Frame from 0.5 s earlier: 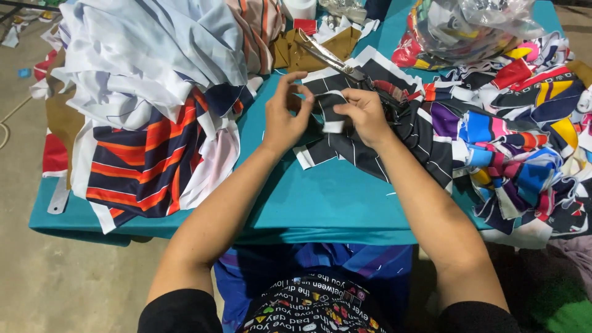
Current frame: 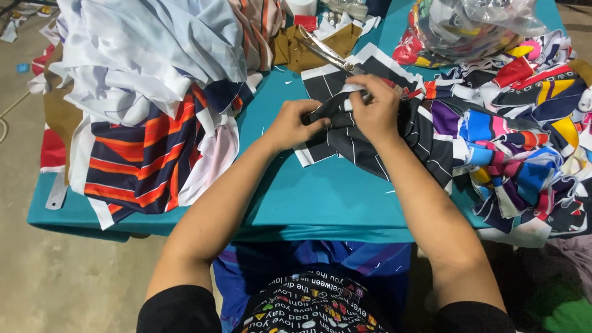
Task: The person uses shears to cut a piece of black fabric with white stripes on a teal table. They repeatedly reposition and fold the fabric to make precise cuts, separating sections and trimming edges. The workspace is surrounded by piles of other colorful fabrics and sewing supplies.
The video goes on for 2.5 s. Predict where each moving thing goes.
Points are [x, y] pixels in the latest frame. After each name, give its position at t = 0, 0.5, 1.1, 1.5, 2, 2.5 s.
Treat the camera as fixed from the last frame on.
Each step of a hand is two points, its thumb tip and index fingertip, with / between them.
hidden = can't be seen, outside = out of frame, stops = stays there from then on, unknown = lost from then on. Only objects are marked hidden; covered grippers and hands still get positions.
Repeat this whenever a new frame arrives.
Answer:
black fabric strip with white ends: [329, 107] [302, 103] [317, 116] [330, 109] [319, 109] [325, 105]
left hand: [327, 121]/[330, 117] [294, 76]/[293, 56] [293, 84]/[296, 73] [305, 95]/[307, 60] [295, 79]/[306, 82] [306, 87]/[310, 108]
right hand: [357, 90]/[346, 84] [314, 112]/[322, 92] [321, 119]/[314, 120] [337, 83]/[331, 82] [320, 106]/[314, 91] [326, 99]/[323, 76]

